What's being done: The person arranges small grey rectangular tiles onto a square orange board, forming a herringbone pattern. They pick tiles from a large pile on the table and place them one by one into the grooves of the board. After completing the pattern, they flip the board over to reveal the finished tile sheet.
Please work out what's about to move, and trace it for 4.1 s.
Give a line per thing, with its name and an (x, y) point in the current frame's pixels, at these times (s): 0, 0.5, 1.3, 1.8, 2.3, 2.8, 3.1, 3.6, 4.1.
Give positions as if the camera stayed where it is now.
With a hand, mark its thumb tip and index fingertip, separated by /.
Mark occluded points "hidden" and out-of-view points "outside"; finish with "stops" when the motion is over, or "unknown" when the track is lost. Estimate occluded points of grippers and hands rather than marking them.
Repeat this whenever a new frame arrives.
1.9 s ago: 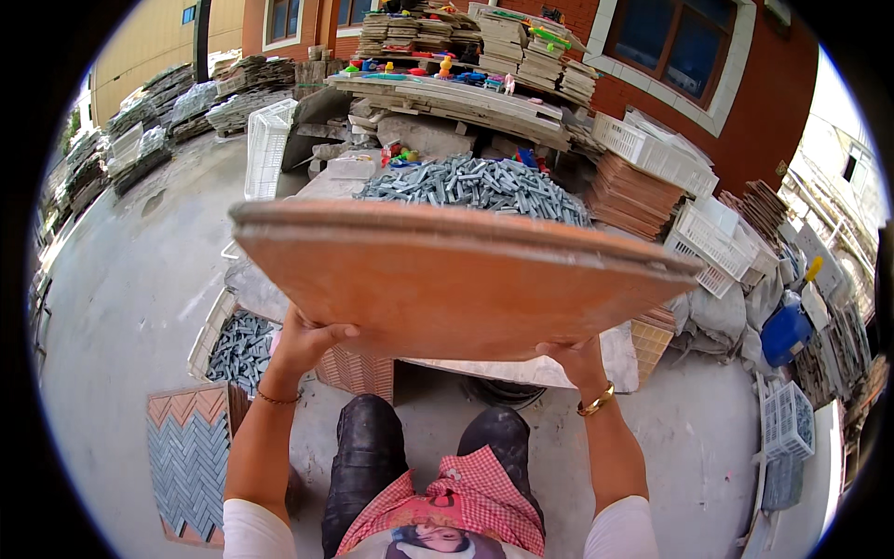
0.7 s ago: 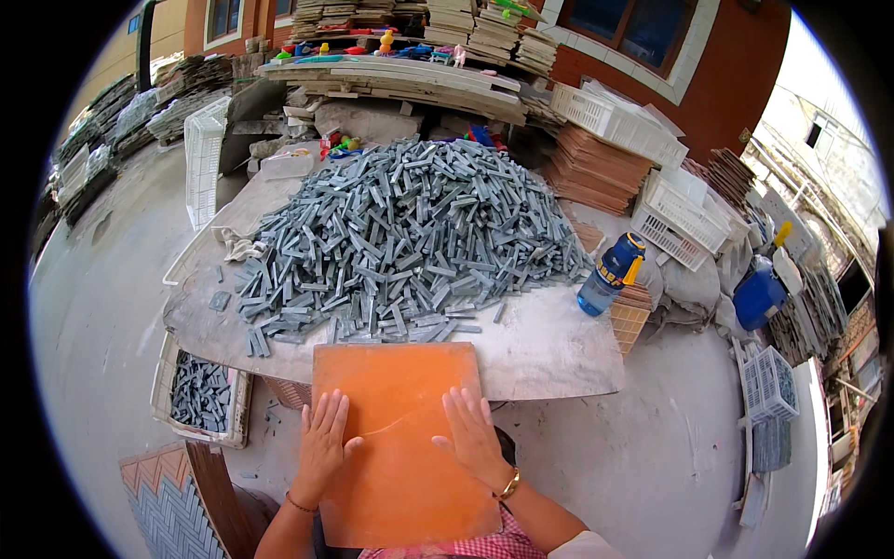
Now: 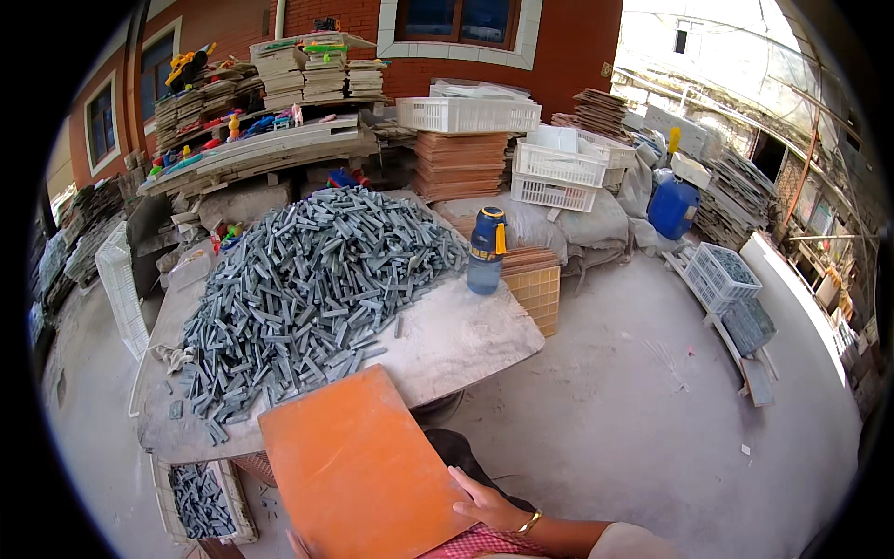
empty orange grooved board: (363, 468) (287, 353) (295, 313) stops
left hand: (316, 553)/(285, 523) (208, 406)/(186, 372) (274, 375)/(247, 370) (320, 468)/(294, 436) (327, 471)/(302, 438) (326, 491)/(295, 462) (311, 483)/(288, 456) (303, 469)/(284, 448) (309, 467)/(278, 440)
right hand: (455, 505)/(452, 468) (367, 343)/(390, 299) (362, 344)/(372, 317) (360, 448)/(346, 403) (385, 429)/(380, 386) (398, 443)/(394, 402) (397, 412)/(397, 385) (437, 421)/(436, 407) (443, 425)/(440, 410)

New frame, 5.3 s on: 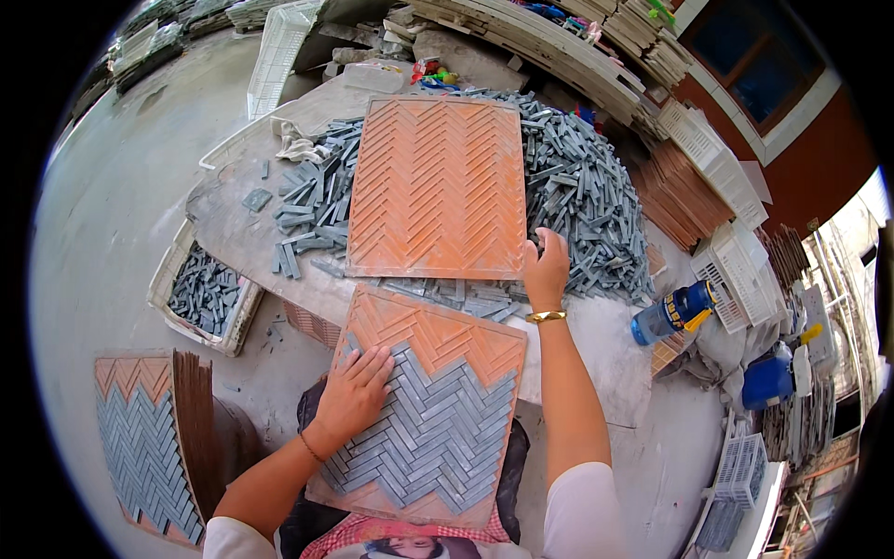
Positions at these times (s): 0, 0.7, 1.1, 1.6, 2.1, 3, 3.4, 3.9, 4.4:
handful of grey rectangular tiles: hidden hidden (518, 300) (514, 317) (552, 262) (571, 280) (573, 281) (528, 293) (524, 296)
left hand: (386, 390)/(394, 360) (385, 383)/(396, 354) (380, 384)/(392, 357) stops
right hand: (530, 248)/(536, 233) (515, 315)/(496, 297) (514, 316)/(516, 292) (517, 314)/(501, 305) (550, 267)/(559, 265) (565, 274)/(580, 284) (556, 277)/(564, 286) (521, 303)/(532, 290) (522, 309)/(526, 300)

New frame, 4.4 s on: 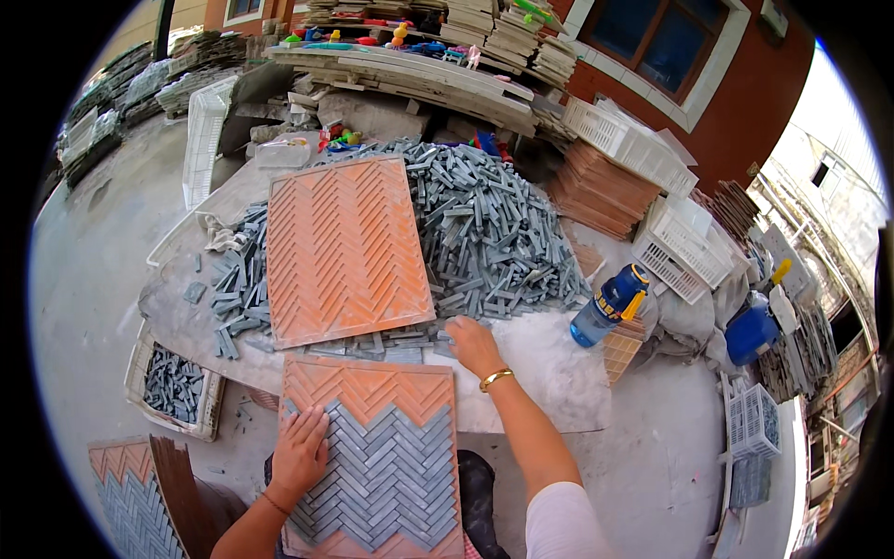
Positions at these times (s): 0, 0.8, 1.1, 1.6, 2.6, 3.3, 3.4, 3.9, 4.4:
handful of grey rectangular tiles: (450, 331) (483, 287) (452, 299) (508, 300) (497, 348) (349, 503) (350, 522) (371, 541) (355, 549)
left hand: (323, 443)/(326, 417) (325, 442)/(327, 417) (325, 444)/(327, 419) (325, 445)/(326, 420) (329, 443)/(330, 418) (348, 500)/(348, 474) (345, 509)/(349, 488) (357, 530)/(367, 508) (358, 554)/(366, 522)
right hand: (451, 344)/(452, 335) (460, 296)/(474, 293) (447, 312)/(458, 295) (503, 289)/(505, 286) (489, 347)/(490, 340) (351, 528)/(354, 482) (365, 536)/(362, 494) (391, 545)/(390, 531) (472, 543)/(467, 532)

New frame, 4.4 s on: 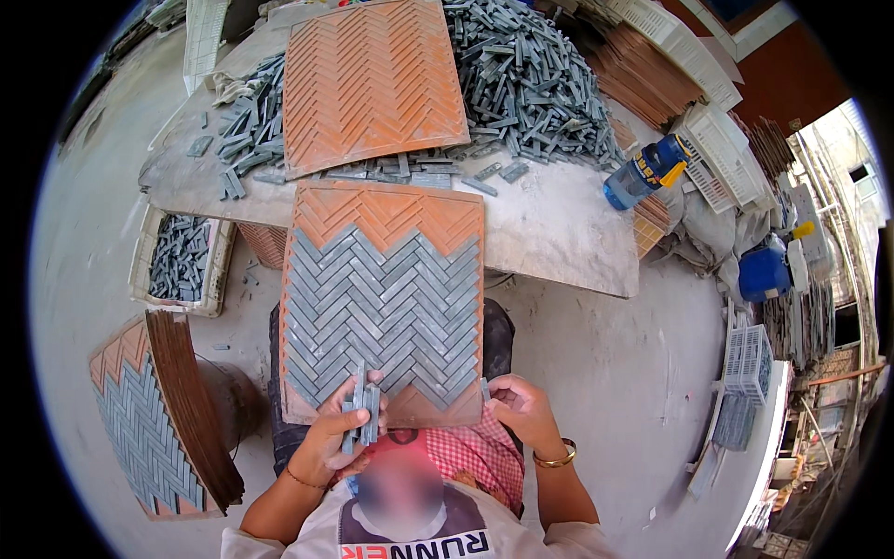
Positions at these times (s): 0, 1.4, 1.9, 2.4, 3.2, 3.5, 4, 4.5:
handful of grey rectangular tiles: (362, 409) (365, 407) (306, 387) (296, 388) (301, 390) (309, 390) (314, 389) (240, 391)
single grey rectangular tile: (485, 391) (428, 408) (435, 401) (407, 400) (405, 386) hidden hidden hidden
single grey rectangular tile: hidden hidden hidden hidden hidden hidden (338, 384) (347, 402)
left hand: (366, 414)/(376, 376) (375, 399)/(374, 381) (306, 379)/(308, 355) (293, 380)/(296, 356) (301, 381)/(302, 358) (307, 383)/(312, 360) (312, 384)/(313, 363) (236, 381)/(235, 366)
right hand: (489, 406)/(484, 392) (441, 417)/(434, 406) (439, 411)/(434, 406) (420, 401)/(423, 389) (402, 405)/(405, 394) (401, 406)/(407, 399) (345, 406)/(351, 386) (367, 402)/(359, 390)

